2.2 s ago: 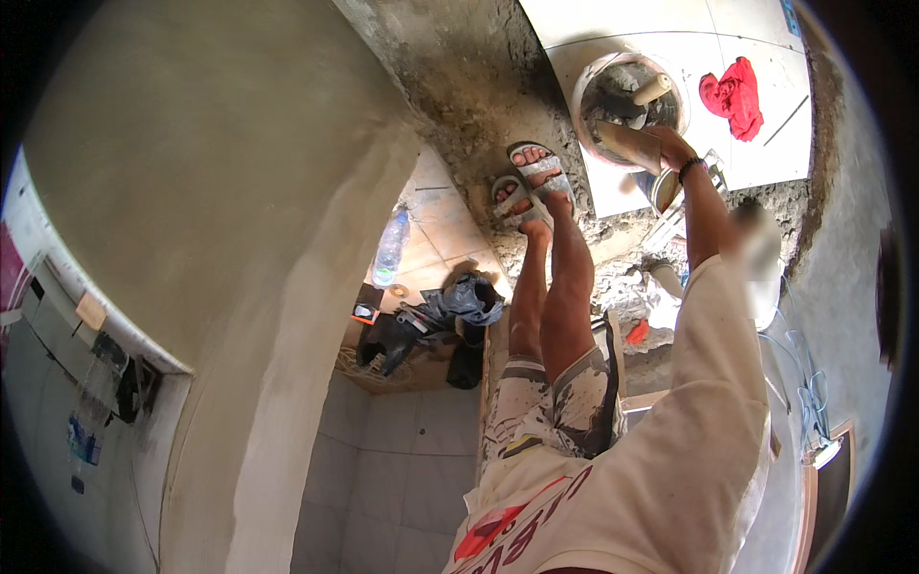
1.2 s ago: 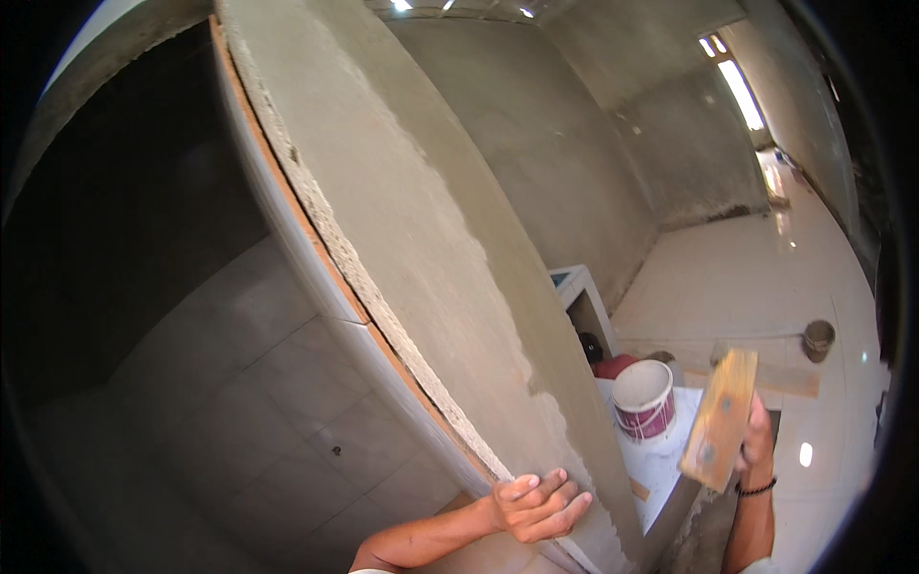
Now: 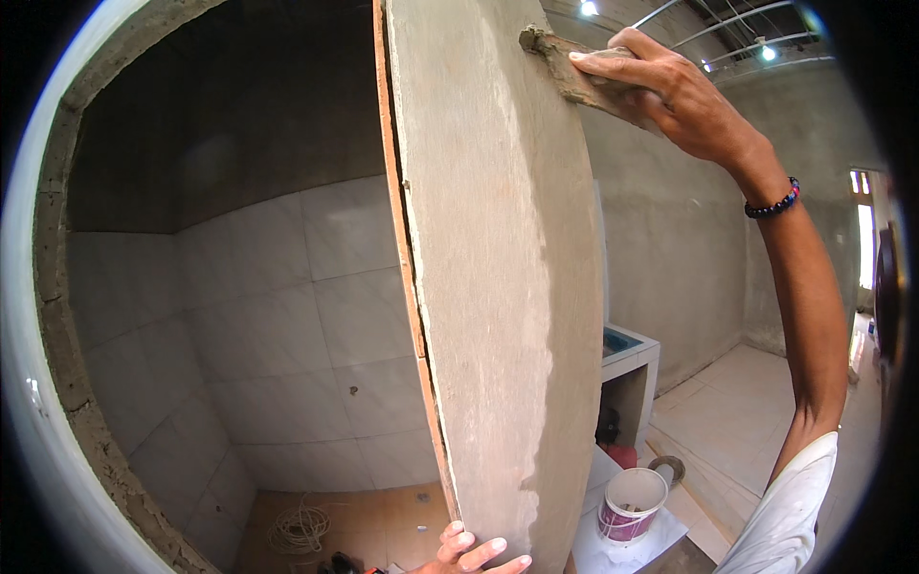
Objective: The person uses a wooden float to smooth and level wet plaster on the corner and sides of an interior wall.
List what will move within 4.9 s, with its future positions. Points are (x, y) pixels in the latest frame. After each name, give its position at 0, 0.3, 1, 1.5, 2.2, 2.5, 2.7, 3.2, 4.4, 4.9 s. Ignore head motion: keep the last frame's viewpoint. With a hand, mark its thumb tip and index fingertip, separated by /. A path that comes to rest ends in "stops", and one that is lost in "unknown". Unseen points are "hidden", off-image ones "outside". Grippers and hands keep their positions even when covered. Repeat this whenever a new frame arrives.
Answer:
flat plastering float: (597, 82) (635, 81) (609, 37) (599, 27) (611, 25) outside (584, 13) (615, 11) (607, 1) (649, 34)
left hand: outside/(526, 558) outside/(531, 557) outside/(532, 562) outside/(534, 564) outside/(532, 561) outside/(534, 562) outside/(535, 561) outside/(536, 563) outside/(545, 570) outside/(537, 560)
right hand: (640, 91)/(573, 61) (667, 95)/(619, 50) (636, 34)/(591, 9) (589, 15)/outside (616, 5)/outside outside (591, 1)/outside outside outside (671, 31)/(614, 8)

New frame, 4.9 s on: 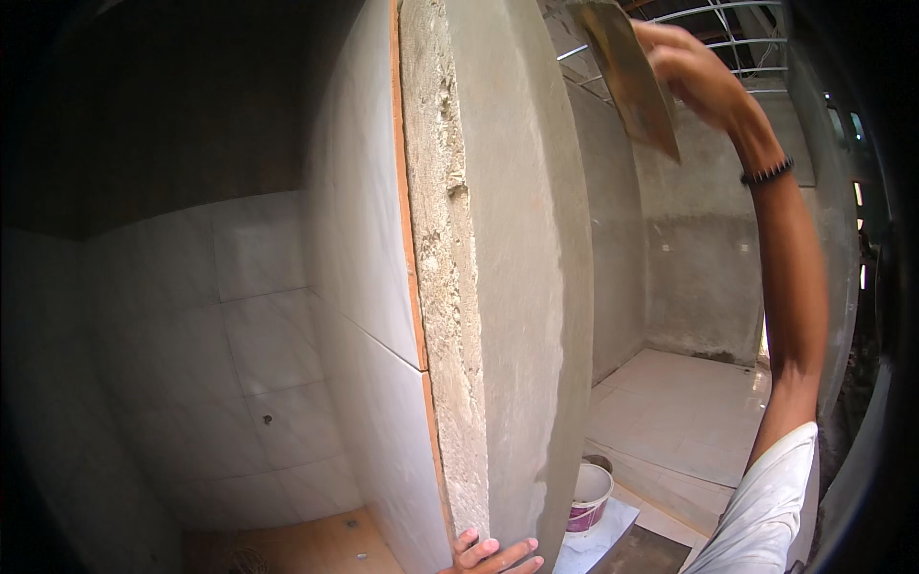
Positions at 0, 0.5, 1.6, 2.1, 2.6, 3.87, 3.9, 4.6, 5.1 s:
flat plastering float: (629, 75) (582, 11) (576, 56) (569, 12) (606, 35) (591, 14) (582, 10) (576, 213) (656, 240)
right hand: (652, 76)/(603, 47) outside (585, 57)/(532, 33) outside (614, 25)/outside outside outside (618, 208)/(564, 184) (682, 265)/(636, 214)

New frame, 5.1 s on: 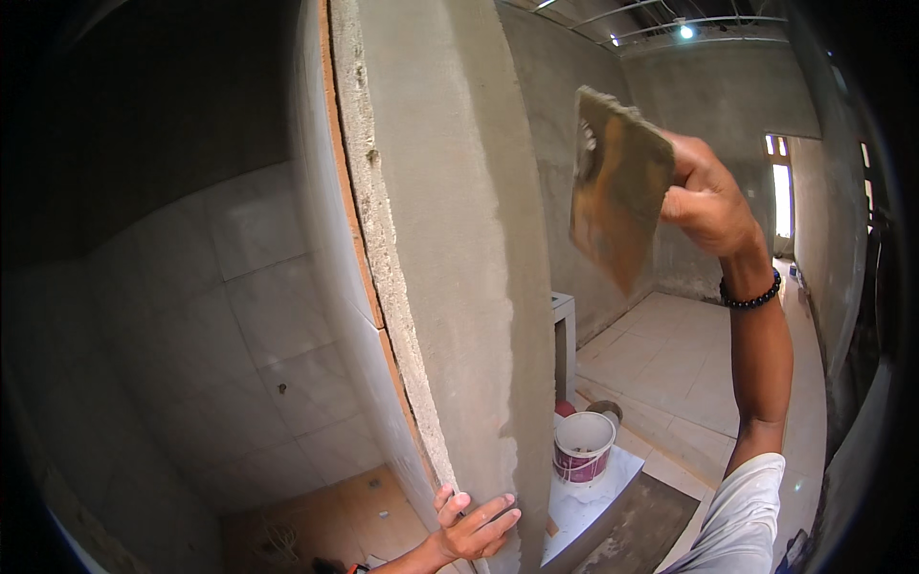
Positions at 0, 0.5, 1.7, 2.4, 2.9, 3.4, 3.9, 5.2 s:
flat plastering float: (617, 184) (533, 176) (584, 56) (564, 332) (543, 123) (585, 141) (569, 82) (617, 167)
right hand: (648, 212)/(596, 157) (566, 185)/(519, 164) (583, 44)/outside (601, 330)/(553, 303) (574, 147)/(527, 89) (611, 154)/(573, 124) (579, 66)/(537, 38) (651, 157)/(594, 127)

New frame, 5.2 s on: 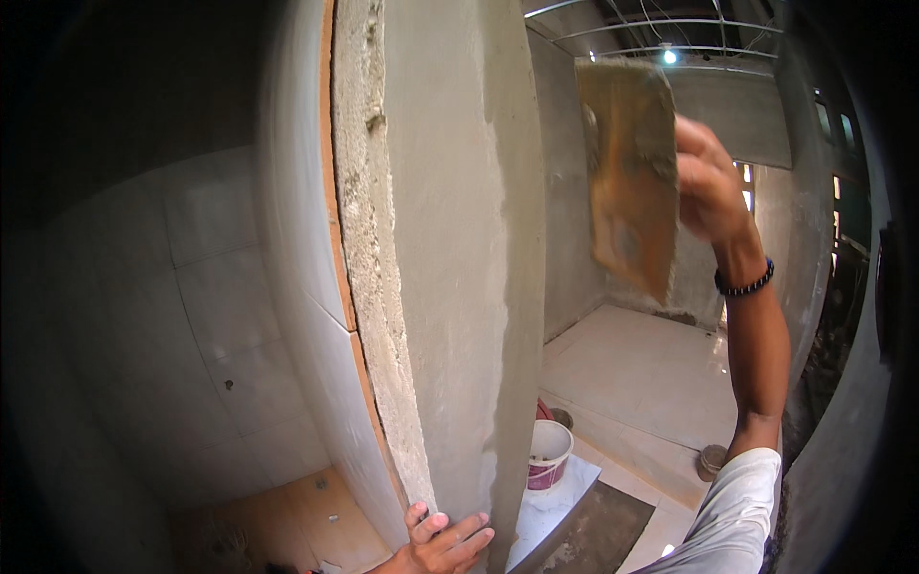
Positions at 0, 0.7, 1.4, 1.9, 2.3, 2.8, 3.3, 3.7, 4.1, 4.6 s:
flat plastering float: (630, 175) (547, 60) (572, 26) (583, 20) (560, 259) outside (610, 69) (550, 11) (588, 303) outside
right hand: (671, 169)/(608, 132) (568, 63)/(527, 28) (581, 28)/(544, 7) outside (593, 224)/(551, 175) outside (606, 35)/(572, 4) outside (618, 276)/(582, 218) outside

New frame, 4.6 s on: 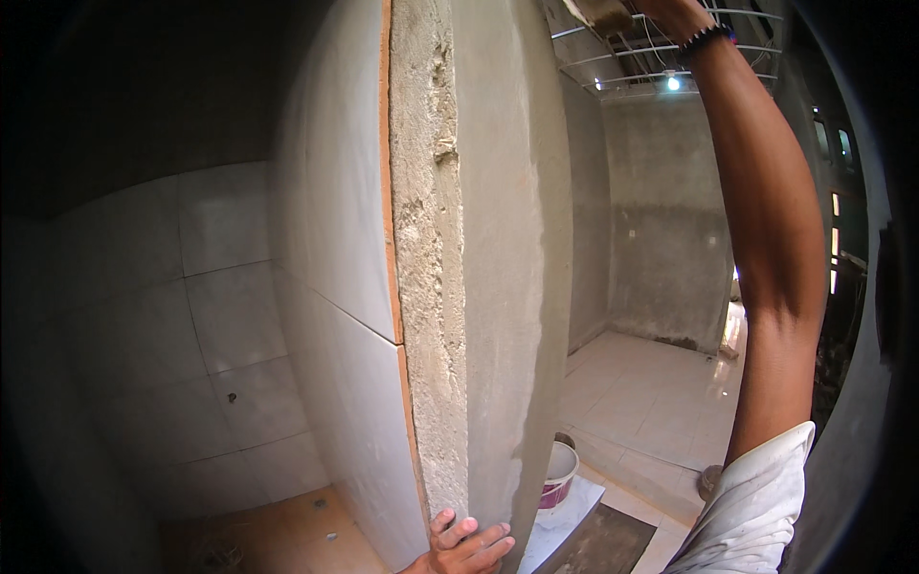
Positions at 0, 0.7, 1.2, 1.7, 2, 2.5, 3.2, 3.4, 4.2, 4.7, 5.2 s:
flat plastering float: (596, 13) (551, 405) (613, 358) (575, 290) (576, 309) (552, 371) (541, 375) (552, 460) (595, 292) (581, 414) (555, 296)
right hand: outside (566, 424)/(553, 374) (638, 373)/(620, 316) (584, 318)/(577, 284) (591, 324)/(568, 307) (568, 374)/(564, 319) (560, 375)/(551, 325) (573, 468)/(558, 428) (621, 269)/(601, 220) (602, 415)/(582, 372) (577, 274)/(553, 220)

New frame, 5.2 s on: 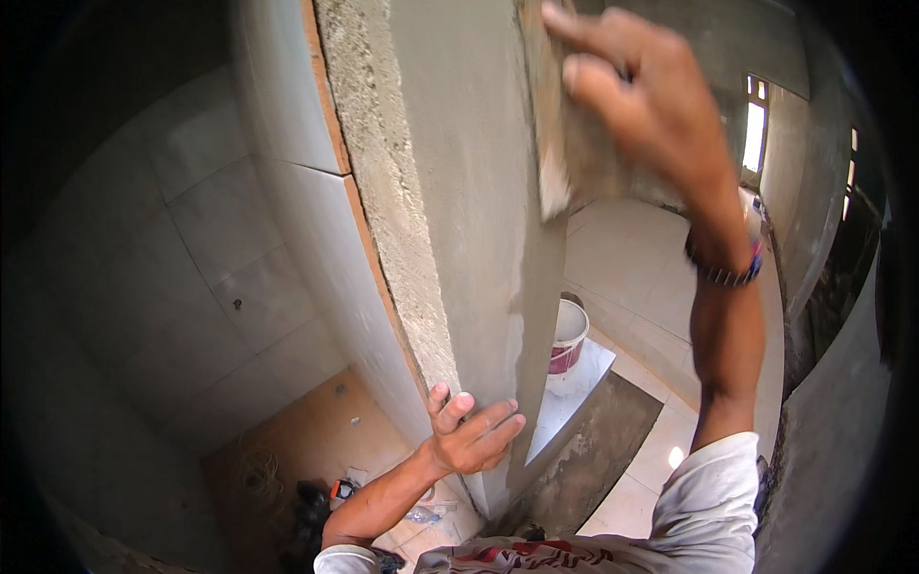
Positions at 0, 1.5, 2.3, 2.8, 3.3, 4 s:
flat plastering float: (553, 103) (573, 437) (556, 335) (562, 377) (541, 417) (620, 323)
left hand: (500, 428)/(515, 419) (491, 425)/(441, 385) (490, 412)/(466, 388) (479, 412)/(448, 377) (471, 453)/(445, 375) (442, 428)/(427, 381)
right hand: (580, 76)/(541, 15) (582, 444)/(577, 406) (572, 351)/(545, 341) (570, 388)/(576, 342) (548, 431)/(554, 391) (637, 332)/(634, 280)

